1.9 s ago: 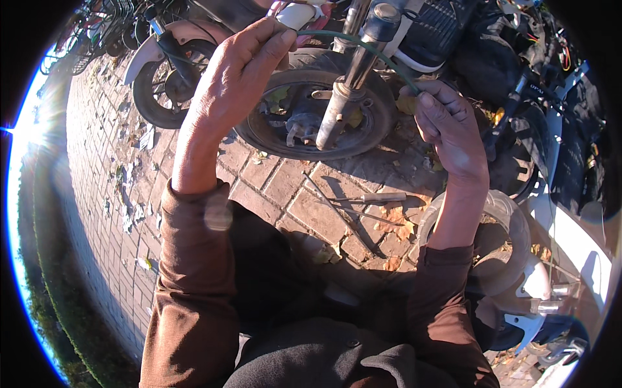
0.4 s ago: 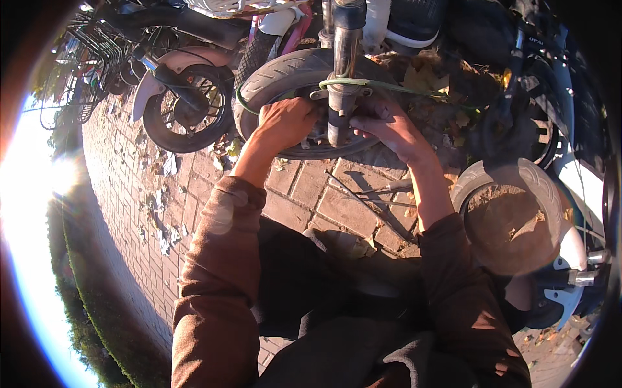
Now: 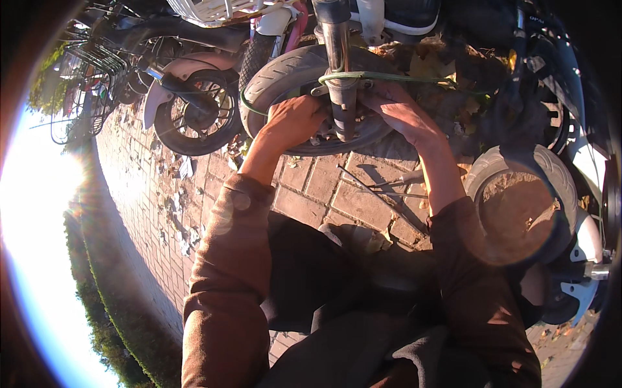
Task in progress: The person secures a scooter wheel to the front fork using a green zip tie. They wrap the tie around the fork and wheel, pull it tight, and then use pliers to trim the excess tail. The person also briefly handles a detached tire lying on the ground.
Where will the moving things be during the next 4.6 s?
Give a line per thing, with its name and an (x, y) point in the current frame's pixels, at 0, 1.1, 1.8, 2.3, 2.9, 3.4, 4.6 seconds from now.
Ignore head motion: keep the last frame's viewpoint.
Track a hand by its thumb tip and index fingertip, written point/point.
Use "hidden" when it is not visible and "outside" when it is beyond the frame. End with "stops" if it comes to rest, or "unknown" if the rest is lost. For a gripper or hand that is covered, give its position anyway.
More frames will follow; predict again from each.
green cord tie: (348, 75) (348, 75) (348, 75) (348, 75) (351, 76) (331, 109) (318, 111)
scooter wheel with tire: (319, 100) (321, 98) (325, 100) (330, 102) (330, 99) (328, 99) (335, 98)
left hand: (324, 110)/(323, 112) (323, 112)/(323, 104) (355, 119)/(335, 111) (352, 102)/(335, 98) (349, 105)/(339, 96) (355, 104)/(343, 96) (350, 103)/(340, 94)
right hand: (361, 98)/(353, 86) (345, 120)/(334, 100) (345, 114)/(336, 97) (396, 132)/(400, 128) (430, 77)/(434, 66) (374, 118)/(380, 95) (369, 114)/(368, 101)

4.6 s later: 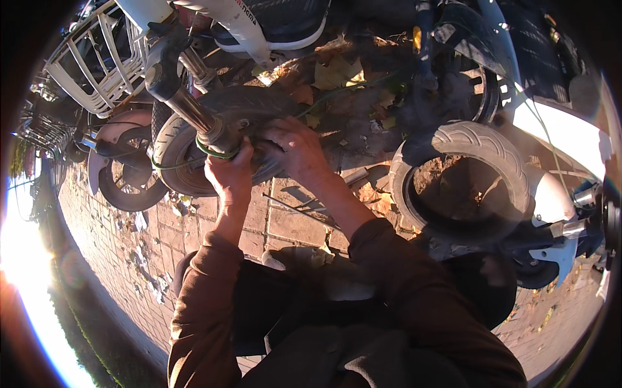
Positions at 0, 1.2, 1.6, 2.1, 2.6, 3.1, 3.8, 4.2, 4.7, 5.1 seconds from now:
right hand: (265, 145)/(261, 133) (261, 144)/(263, 140) (258, 147)/(256, 138) (254, 139)/(258, 138) (251, 163)/(250, 141) (248, 168)/(249, 148) (245, 166)/(248, 150) (246, 166)/(249, 151) (247, 167)/(250, 150) (249, 171)/(246, 147)

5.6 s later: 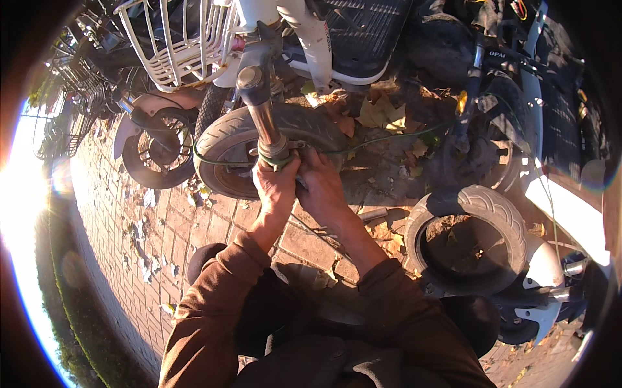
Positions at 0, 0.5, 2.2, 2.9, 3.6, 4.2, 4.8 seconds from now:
metal socket wrench: (369, 214) (369, 214) (369, 214) (369, 214) (369, 214) (369, 214) (373, 251)
left hand: (297, 154)/(290, 148) (305, 152)/(294, 144) (290, 152)/(284, 142) (260, 164)/(246, 150) (289, 156)/(280, 144) (321, 156)/(309, 148) (331, 177)/(321, 150)
right hand: (296, 182)/(295, 171) (310, 173)/(307, 165) (286, 168)/(282, 153) (272, 171)/(278, 164) (318, 183)/(317, 184) (337, 244)/(344, 217) (353, 249)/(356, 245)

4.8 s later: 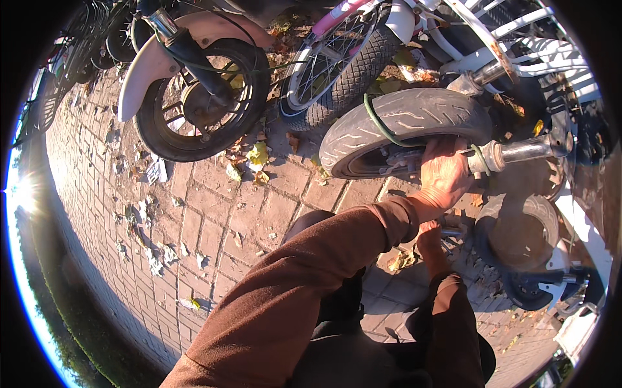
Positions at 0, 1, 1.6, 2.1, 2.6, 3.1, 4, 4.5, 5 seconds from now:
scooter wheel with tire: (403, 136) (416, 138) (401, 128) (405, 131) (408, 132) (412, 136) (412, 136) (409, 136) (403, 132)
metal socket wrench: (447, 232) (438, 268) (445, 270) (449, 271) (449, 271) (449, 271) (449, 271) hidden hidden
left hand: (468, 175)/(463, 147) (441, 131)/(442, 119) (428, 120)/(420, 103) (417, 109)/(425, 105) (423, 120)/(424, 110) (423, 121)/(416, 104) (431, 153)/(427, 130) (432, 165)/(429, 142) (433, 159)/(429, 139)
right hand: (416, 226)/(417, 222) (414, 260)/(421, 260) (443, 218)/(443, 210) (432, 147)/(442, 130) (438, 154)/(443, 132) (448, 156)/(451, 133) (430, 152)/(445, 135) (435, 151)/(447, 141) (440, 144)/(456, 136)

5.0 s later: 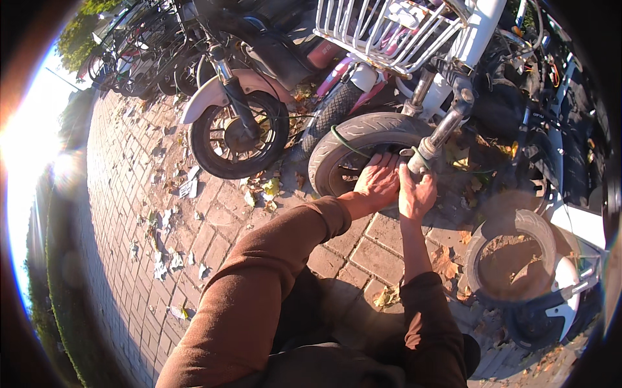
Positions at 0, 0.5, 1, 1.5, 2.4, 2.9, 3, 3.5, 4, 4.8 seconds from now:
scooter wheel with tire: (374, 160) (374, 163) (374, 162) (374, 160) (379, 162) (380, 162) (380, 162) (380, 161) (381, 162) (383, 169)
left hand: (403, 182)/(398, 166) (402, 181)/(400, 163) (403, 187)/(401, 162) (382, 180)/(382, 170) (381, 178)/(381, 170) (407, 175)/(405, 165) (408, 174)/(405, 166) (423, 178)/(421, 165) (429, 175)/(428, 164) (433, 167)/(429, 165)
right hand: (403, 165)/(420, 161) (404, 156)/(421, 159) (406, 154)/(424, 160) (397, 161)/(423, 164) (395, 160)/(414, 164) (401, 168)/(416, 165) (403, 168)/(417, 165) (402, 178)/(412, 171) (411, 184)/(412, 175) (426, 178)/(439, 158)

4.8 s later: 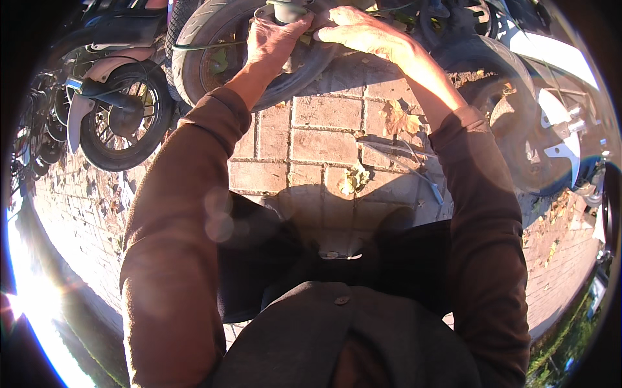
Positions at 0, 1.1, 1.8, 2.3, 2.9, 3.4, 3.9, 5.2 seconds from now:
loose rimless tire: (481, 97) (481, 97) (481, 97) (481, 97) (481, 97) (481, 97) (476, 107) (532, 166)
thin silver metal rod: hidden (387, 138) (391, 124) (398, 141) (407, 149) stops
metal socket wrench: (428, 182) (428, 182) (410, 166) (399, 156) (414, 164) (427, 172) stops
left hand: (315, 13)/(311, 15) (297, 21)/(285, 8) (301, 21)/(290, 7) (304, 23)/(292, 7) (295, 22)/(282, 7) (294, 22)/(284, 8) (295, 21)/(283, 11) (281, 21)/(272, 9)
right hand: (320, 32)/(330, 8) (401, 165)/(400, 153) (386, 141)/(399, 144) (396, 162)/(399, 166) (400, 155)/(401, 154) (517, 49)/(527, 44) (505, 105)/(516, 86) (554, 188)/(573, 188)

